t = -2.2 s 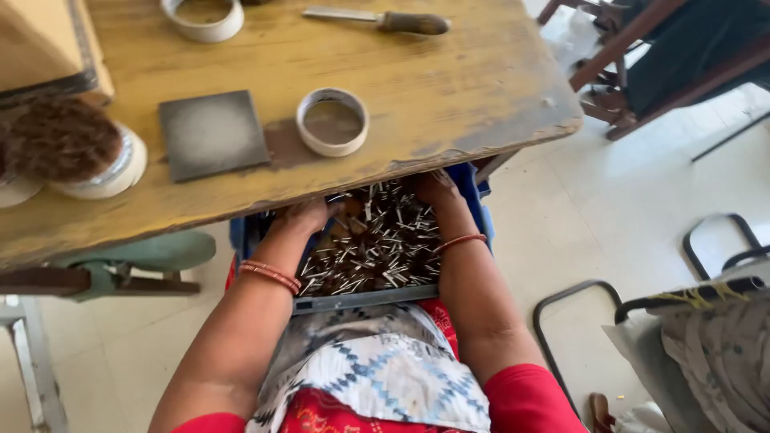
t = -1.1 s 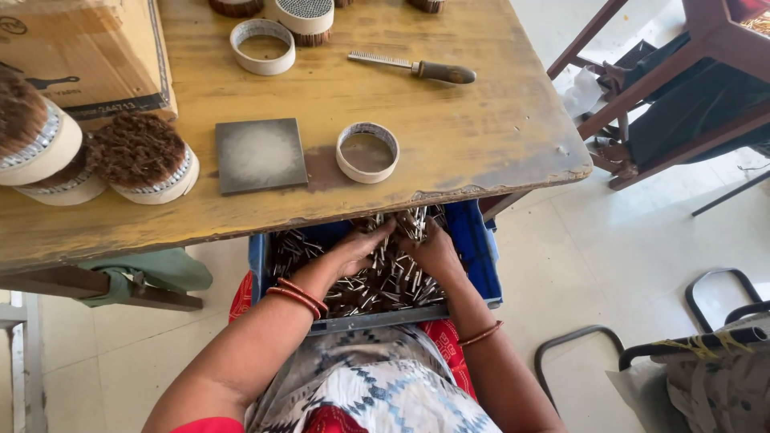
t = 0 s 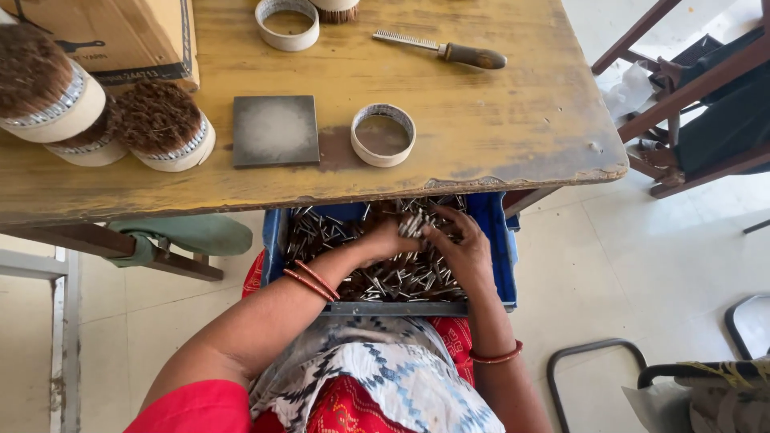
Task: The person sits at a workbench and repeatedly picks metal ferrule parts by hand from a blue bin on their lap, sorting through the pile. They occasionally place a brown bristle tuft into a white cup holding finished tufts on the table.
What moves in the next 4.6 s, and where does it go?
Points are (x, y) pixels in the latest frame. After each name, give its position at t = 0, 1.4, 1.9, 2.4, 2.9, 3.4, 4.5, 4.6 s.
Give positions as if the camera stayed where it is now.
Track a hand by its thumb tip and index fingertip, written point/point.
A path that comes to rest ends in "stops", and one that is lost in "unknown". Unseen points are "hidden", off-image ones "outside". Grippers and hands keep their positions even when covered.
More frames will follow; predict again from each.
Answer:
bundle of brown bristle tufts in metal ferrules: (411, 225) (417, 232) (400, 237) (407, 240) (421, 230) (408, 242) (412, 237) (417, 232)
left hand: (421, 248)/(420, 234) (424, 261)/(421, 230) (420, 217)/(424, 216) (426, 234)/(431, 232) (425, 250)/(428, 229) (423, 211)/(436, 220) (433, 261)/(440, 256) (426, 254)/(432, 234)
right hand: (424, 230)/(435, 210) (439, 224)/(439, 213) (408, 240)/(410, 230) (446, 234)/(444, 225) (402, 263)/(421, 206) (428, 238)/(428, 212) (399, 261)/(413, 203) (391, 269)/(423, 197)

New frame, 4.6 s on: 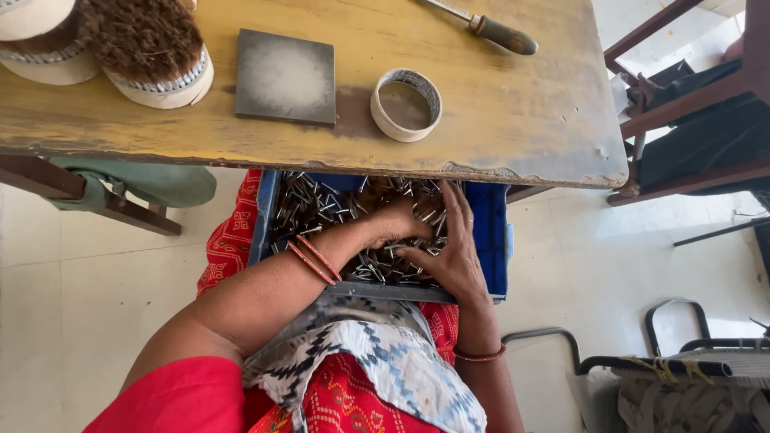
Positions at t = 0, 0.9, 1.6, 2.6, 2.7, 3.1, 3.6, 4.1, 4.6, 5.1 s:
bundle of brown bristle tufts in metal ferrules: (423, 215) (419, 206) (420, 201) (412, 215) (415, 206) (426, 216) (427, 227) (430, 226) (399, 203) (400, 225)
left hand: (430, 239)/(437, 219) (430, 221)/(432, 211) (433, 219)/(430, 203) (431, 224)/(432, 211) (433, 202)/(436, 206) (432, 235)/(436, 211) (426, 249)/(455, 194) (433, 249)/(456, 191) (421, 196)/(420, 196) (394, 214)/(399, 208)
right hand: (401, 251)/(447, 183) (435, 233)/(438, 221) (444, 226)/(448, 218) (464, 222)/(468, 212) (466, 225)/(465, 214) (434, 254)/(449, 204) (463, 225)/(461, 220) (466, 222)/(463, 216) (449, 245)/(447, 234) (415, 263)/(444, 208)

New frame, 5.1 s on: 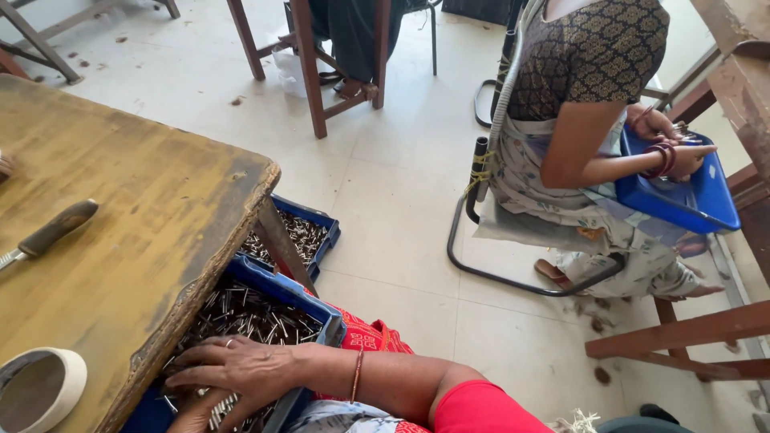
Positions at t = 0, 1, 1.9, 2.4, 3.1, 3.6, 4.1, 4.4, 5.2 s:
bundle of brown bristle tufts in metal ferrules: (211, 395) (198, 374) (197, 369) (196, 371) (190, 371) (196, 374) (188, 386) (193, 381) (192, 370)
left hand: (220, 376)/(224, 362) (216, 375)/(184, 353) (229, 371)/(201, 354) (201, 358)/(209, 346) (210, 368)/(201, 361) (201, 365)/(204, 351) (230, 379)/(221, 349) (215, 357)/(218, 347) (200, 358)/(205, 340)
right hand: (223, 425)/(175, 374) (199, 358)/(191, 358) (191, 370)/(181, 360) (189, 387)/(182, 376) (184, 397)/(166, 396) (191, 373)/(178, 368) (196, 425)/(137, 386) (190, 421)/(152, 406) (191, 386)/(182, 379)

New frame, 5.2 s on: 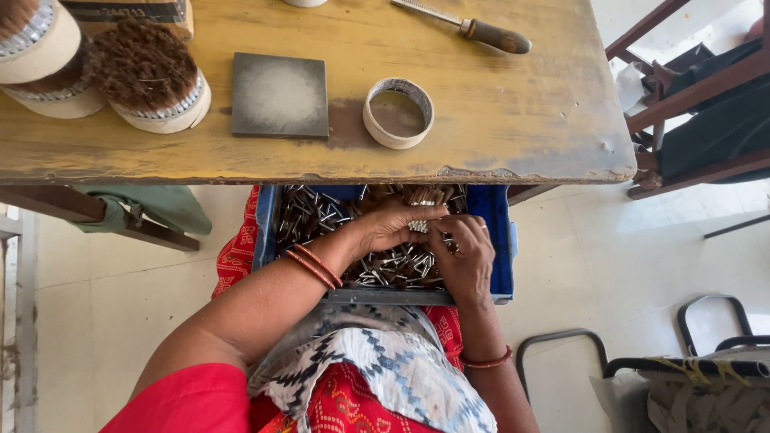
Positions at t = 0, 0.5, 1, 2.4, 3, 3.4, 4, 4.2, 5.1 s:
bundle of brown bristle tufts in metal ferrules: (421, 209) (420, 231) (439, 214) (421, 204) (431, 210) (436, 207) (423, 221) (424, 225) (436, 224)
left hand: (438, 212)/(445, 204) (439, 239)/(449, 224) (435, 234)/(441, 194) (439, 219)/(440, 210) (438, 232)/(449, 198) (445, 225)/(449, 187) (430, 239)/(438, 220) (435, 244)/(445, 220) (448, 242)/(461, 185)
right hand: (435, 229)/(442, 221) (404, 246)/(430, 187) (432, 222)/(445, 196) (451, 210)/(450, 198) (457, 209)/(464, 199) (477, 208)/(484, 199) (408, 247)/(433, 188) (406, 248)/(433, 186) (450, 214)/(448, 208)

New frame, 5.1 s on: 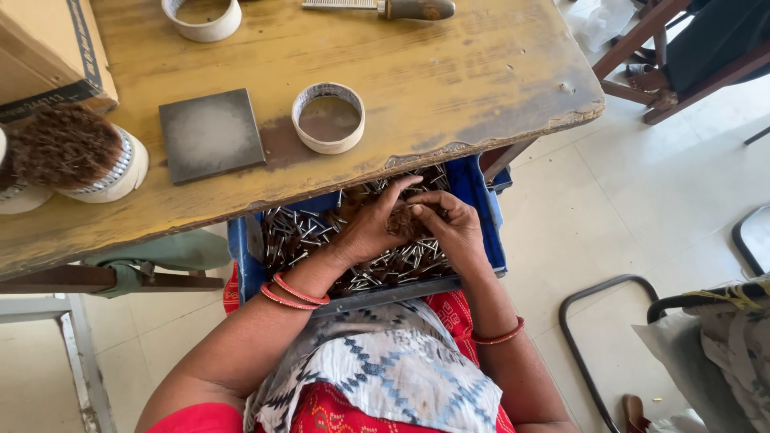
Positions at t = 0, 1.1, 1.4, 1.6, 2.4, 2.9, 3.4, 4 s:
bundle of brown bristle tufts in metal ferrules: (404, 220) (402, 211) (398, 197) (389, 198) (398, 197) (395, 195) (399, 223) (399, 214)
left hand: (421, 234)/(419, 176) (410, 225)/(411, 185) (414, 216)/(416, 193) (404, 199)/(408, 193) (410, 224)/(410, 200) (408, 206)/(409, 190) (411, 228)/(418, 208) (416, 238)/(418, 223)
right hand: (417, 207)/(414, 202) (417, 207)/(418, 191) (434, 193)/(434, 189) (410, 216)/(413, 205) (404, 220)/(409, 203) (404, 217)/(408, 204) (385, 245)/(396, 184) (388, 247)/(385, 187)

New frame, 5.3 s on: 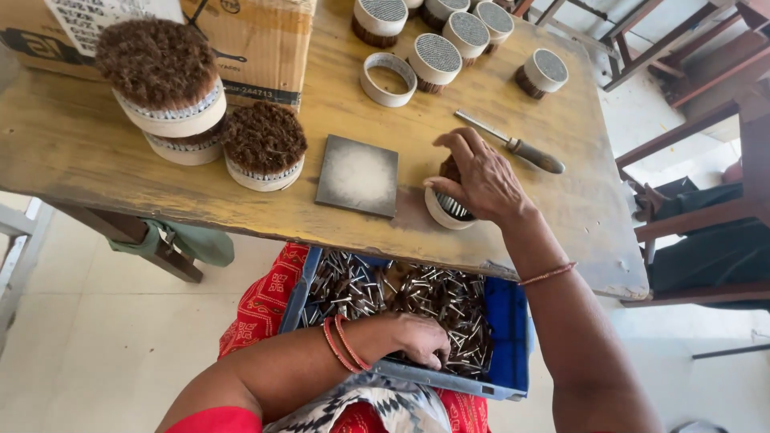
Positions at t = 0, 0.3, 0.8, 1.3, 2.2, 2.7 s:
left hand: (436, 370)/(443, 363) (407, 300)/(413, 287) (404, 231)/(395, 218) (395, 298)/(402, 275) (445, 283)/(425, 280) (449, 261)/(452, 279)
right hand: (427, 181)/(443, 148) (486, 190)/(492, 150) (436, 324)/(442, 286) (414, 340)/(427, 294) (461, 300)/(471, 278) (466, 292)/(467, 283)

